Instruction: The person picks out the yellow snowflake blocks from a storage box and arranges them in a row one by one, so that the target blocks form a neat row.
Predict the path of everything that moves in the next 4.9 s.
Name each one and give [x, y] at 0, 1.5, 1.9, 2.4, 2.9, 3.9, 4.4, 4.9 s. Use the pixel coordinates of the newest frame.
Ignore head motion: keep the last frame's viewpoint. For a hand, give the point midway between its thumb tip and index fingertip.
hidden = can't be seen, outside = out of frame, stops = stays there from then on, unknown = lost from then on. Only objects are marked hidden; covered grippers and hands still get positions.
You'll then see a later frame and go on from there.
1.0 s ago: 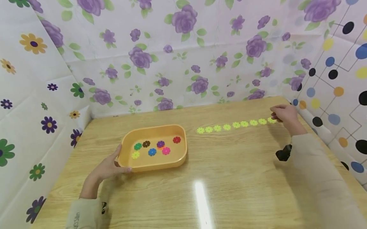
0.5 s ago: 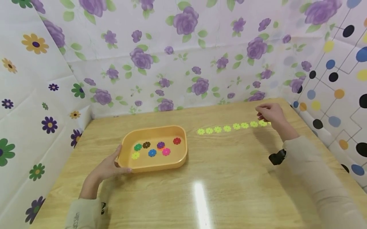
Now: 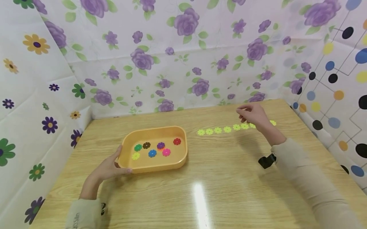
right hand: [233, 109] [177, 131] [164, 140] [152, 143] [142, 149] [136, 154] [136, 155] [136, 157]

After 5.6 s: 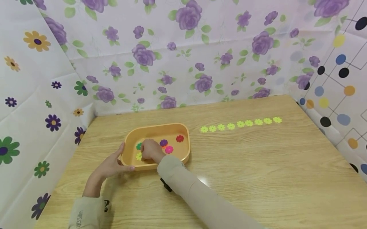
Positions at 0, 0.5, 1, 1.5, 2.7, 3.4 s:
yellow snowflake block: [139, 156] [139, 156] [139, 155] [141, 153] [169, 135] [191, 126]
right hand: [142, 156] [142, 153] [140, 152] [143, 151] [170, 132] [191, 125]

